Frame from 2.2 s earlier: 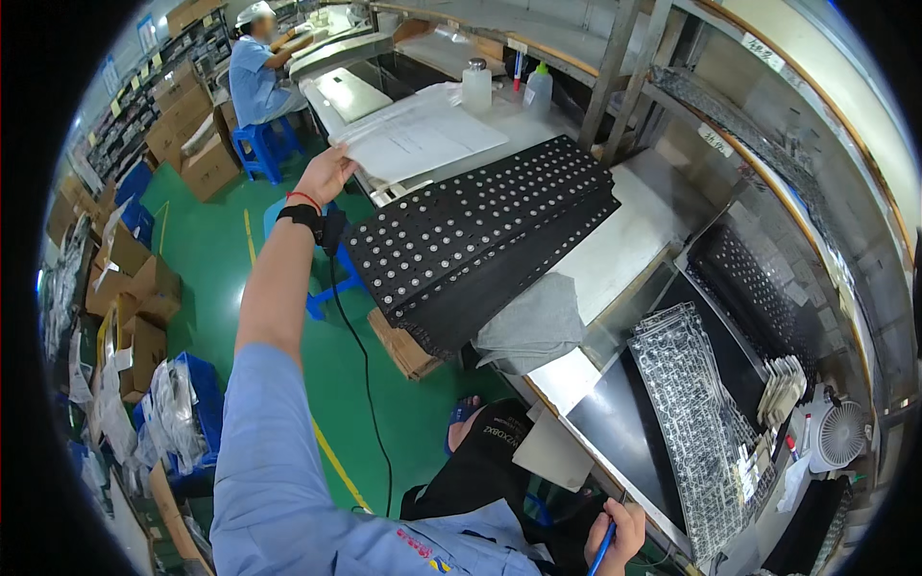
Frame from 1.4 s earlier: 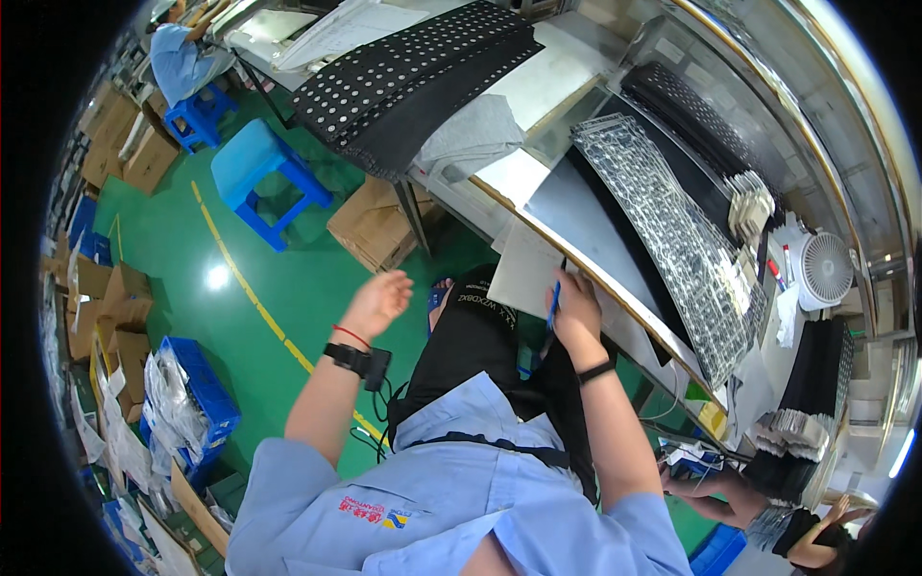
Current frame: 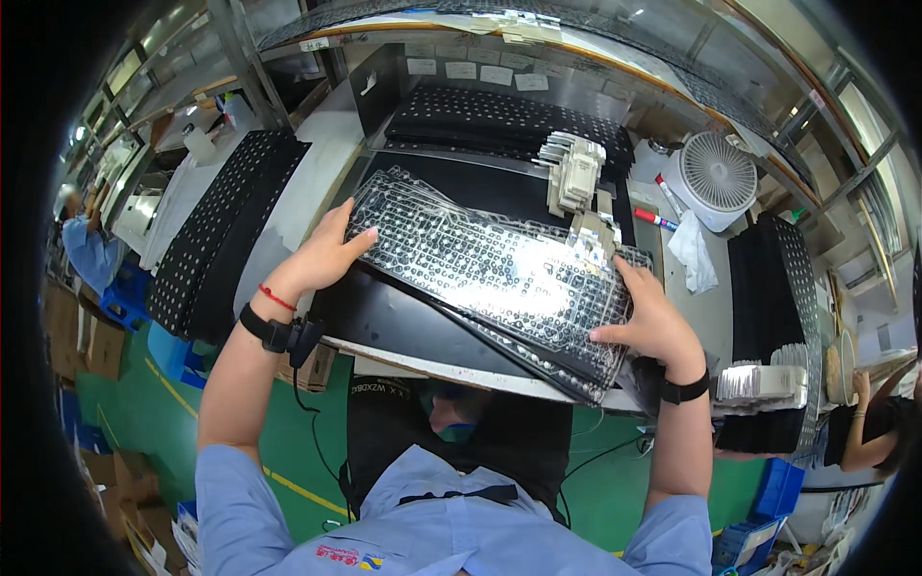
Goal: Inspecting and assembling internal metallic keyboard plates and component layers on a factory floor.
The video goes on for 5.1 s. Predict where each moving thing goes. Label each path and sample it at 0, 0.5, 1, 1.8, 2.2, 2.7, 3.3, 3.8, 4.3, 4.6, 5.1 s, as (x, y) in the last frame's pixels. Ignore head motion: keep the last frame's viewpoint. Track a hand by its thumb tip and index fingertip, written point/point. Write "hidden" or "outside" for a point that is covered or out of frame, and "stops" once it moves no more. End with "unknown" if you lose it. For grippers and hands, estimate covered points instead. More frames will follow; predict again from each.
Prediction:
keyboard membrane sheet with black back: (493, 269) (500, 265) (507, 265) (513, 275) (516, 279) (503, 269) (525, 207) (514, 207) (519, 195) (523, 194) (532, 175)
left hand: (372, 232)/(349, 200) (378, 214)/(361, 195) (377, 213)/(362, 188) (494, 215)/(504, 204) (492, 203)/(484, 197) (452, 377)/(444, 378) (400, 146)/(417, 156) (395, 141)/(403, 150) (390, 138)/(398, 147) (386, 137)/(396, 144) (365, 130)/(379, 140)
right hand: (597, 340)/(619, 260) (631, 324)/(652, 293) (654, 371)/(663, 341) (618, 337)/(644, 301) (632, 333)/(655, 295) (626, 313)/(642, 282) (673, 223)/(671, 217) (672, 232)/(660, 233) (676, 232)/(663, 234) (673, 232)/(664, 236) (691, 233)/(680, 234)

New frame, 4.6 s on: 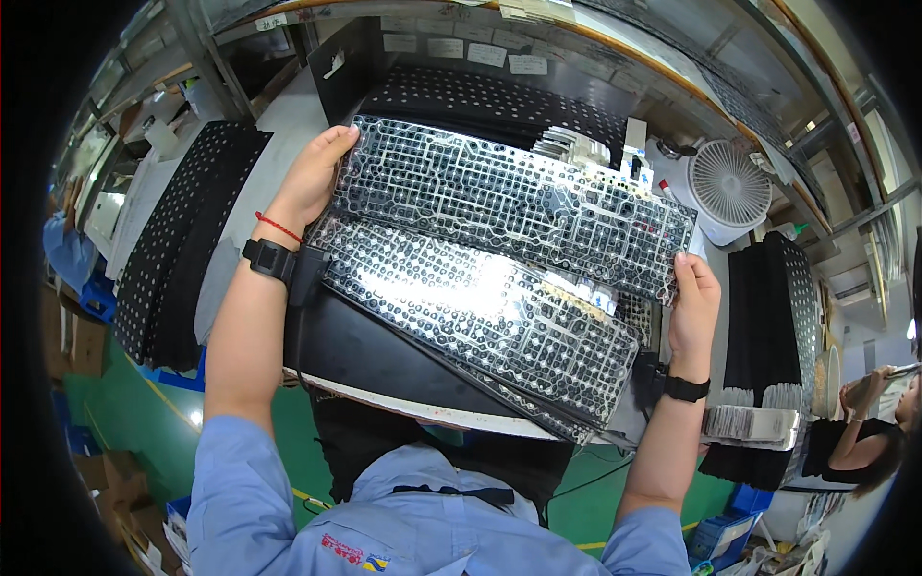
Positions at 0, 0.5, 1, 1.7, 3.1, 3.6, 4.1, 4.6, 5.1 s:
keyboard membrane sheet with black back: (513, 202) (524, 181) (527, 202) (503, 99) (503, 99) (503, 99) (503, 99) (503, 99) hidden
keyboard membrane sheet with black back: (475, 304) (475, 304) (475, 304) (475, 293) (519, 230) (519, 204) (533, 194) (528, 198) (525, 167)
left hand: (353, 131)/(365, 139) (328, 123)/(344, 136) (362, 146)/(370, 141) (334, 121)/(356, 119) (381, 159)/(388, 168) (366, 143)/(378, 145) (353, 136)/(361, 138) (356, 130)/(373, 125) (343, 133)/(356, 126)
right hand: (680, 255)/(670, 260) (701, 261)/(688, 260) (690, 267)/(696, 249) (622, 342)/(637, 306) (695, 258)/(688, 252) (696, 257)/(683, 257) (704, 262)/(693, 263) (694, 265)/(698, 258) (707, 263)/(705, 249)

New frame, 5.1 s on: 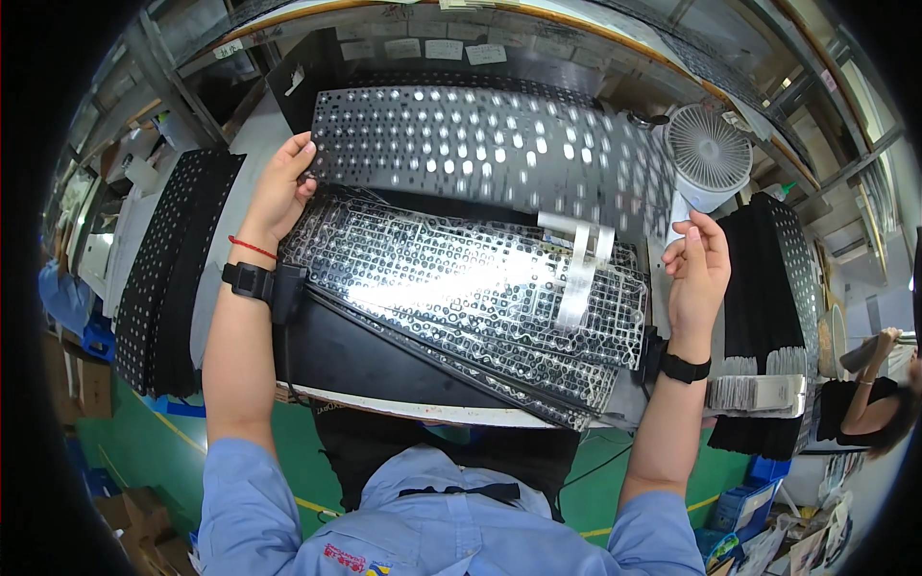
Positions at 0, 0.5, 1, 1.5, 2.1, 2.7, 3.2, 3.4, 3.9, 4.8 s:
keyboard membrane sheet with black back: (497, 156) (470, 93) stops
keyboard membrane sheet with black back: (468, 278) (469, 279) (481, 236) (486, 263) (479, 267) (479, 254) (481, 254) (477, 251) (473, 238) (492, 213)
left hand: (310, 145)/(322, 137) (302, 139)/(319, 132) (328, 153)/(341, 143) (495, 221)/(502, 174) (556, 212)/(548, 210) (624, 481)/(635, 473) (474, 229)/(479, 226) (372, 169)/(375, 148) (347, 173)/(350, 173) (405, 267)/(422, 246)
right hand: (691, 231)/(688, 217) (615, 279)/(622, 263) (638, 248)/(639, 248) (635, 256)/(634, 253) (626, 253)/(625, 249) (629, 249)/(629, 246) (634, 246)/(633, 244) (633, 243)/(634, 242) (639, 243)/(630, 218) (673, 237)/(662, 218)

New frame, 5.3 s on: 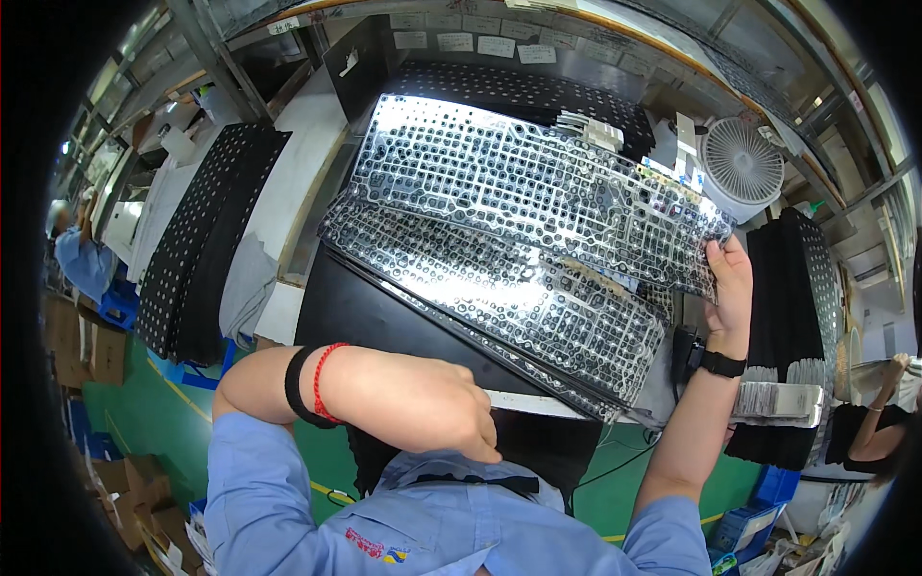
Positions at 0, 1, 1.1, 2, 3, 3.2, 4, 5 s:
keyboard membrane sheet with black back: (540, 187) (534, 196) (535, 191) (537, 211) (538, 236) (539, 185) (539, 201) (552, 190)
left hand: (462, 459)/(477, 446) (450, 300)/(447, 291) (450, 321)/(442, 313) (416, 248)/(444, 228) (407, 131)/(409, 154) (365, 110)/(400, 126) (405, 145)/(404, 156) (395, 170)/(415, 176)

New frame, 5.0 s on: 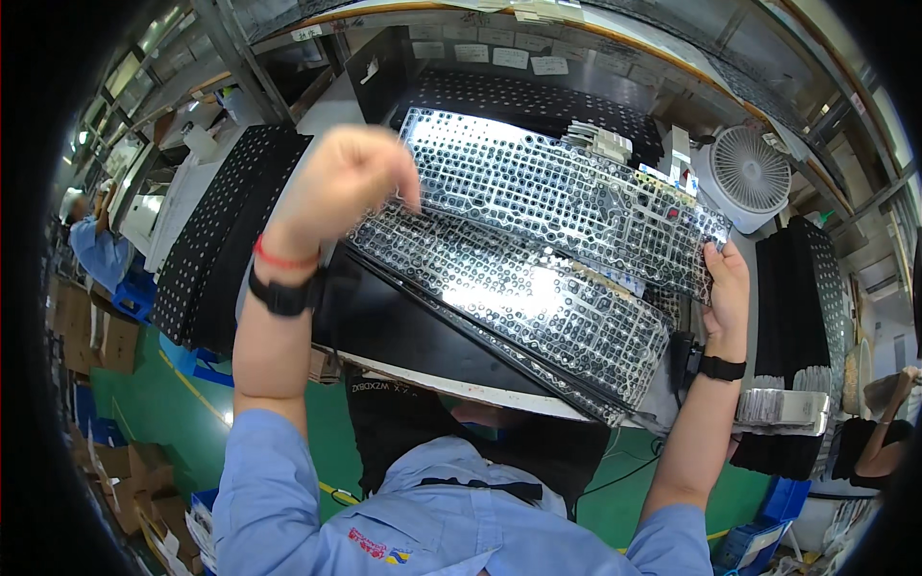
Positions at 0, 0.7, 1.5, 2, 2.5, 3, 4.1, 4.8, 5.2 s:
keyboard membrane sheet with black back: (562, 197) (546, 186) (545, 196) (543, 152) (527, 95) stops
keyboard membrane sheet with black back: (511, 295) (511, 295) (511, 295) (511, 295) (506, 273) (541, 221) (542, 180) (547, 168) (550, 165)
left hand: (408, 172)/(427, 179) (394, 134)/(401, 140) (383, 120)/(395, 125) (382, 131)/(393, 124) (370, 123)/(385, 119) (389, 128)/(406, 130) (390, 128)/(398, 135) (459, 209)/(479, 184) (452, 199)/(451, 187)
right hand: (709, 242)/(700, 227) (710, 239)/(697, 240) (725, 240)/(715, 237) (716, 239)/(717, 227) (642, 335)/(651, 302) (695, 251)/(694, 242) (706, 242)/(698, 235) (713, 243)/(707, 232) (714, 244)/(708, 231)

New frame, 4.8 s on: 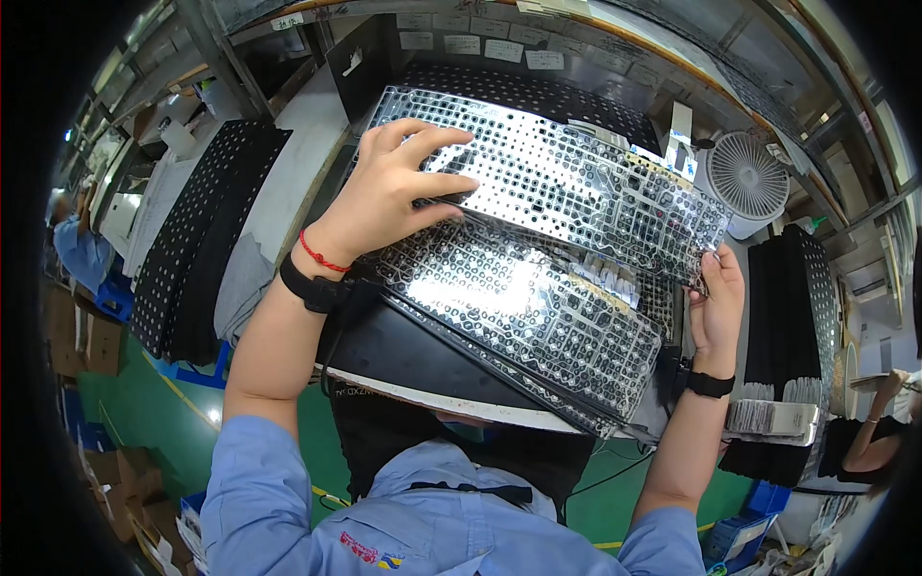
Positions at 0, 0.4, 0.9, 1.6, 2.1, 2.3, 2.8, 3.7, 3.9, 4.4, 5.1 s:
keyboard membrane sheet with black back: (545, 173) (548, 170) (557, 190) (553, 190) (556, 176) (541, 207) (543, 160) (522, 98) stops
keyboard membrane sheet with black back: (497, 294) (497, 294) (497, 294) (497, 294) (497, 294) (497, 294) (497, 294) (525, 256) (528, 244) (523, 228) (517, 230)
left hand: (448, 215)/(470, 189) (442, 205)/(441, 193) (429, 388)/(443, 389) (382, 132)/(390, 138) (356, 112)/(364, 133) (362, 111)/(382, 119) (366, 125)/(375, 123) (361, 118)/(377, 118) (369, 122)/(385, 119) (389, 137)/(396, 147) (385, 128)/(400, 145)
right hand: (711, 253)/(705, 242) (712, 254)/(706, 241) (708, 251)/(702, 239) (713, 250)/(705, 239) (730, 252)/(710, 257) (739, 254)/(718, 250) (713, 253)/(713, 243) (668, 273)/(666, 264) (685, 263)/(681, 251) (687, 259)/(683, 247) (693, 255)/(685, 251)

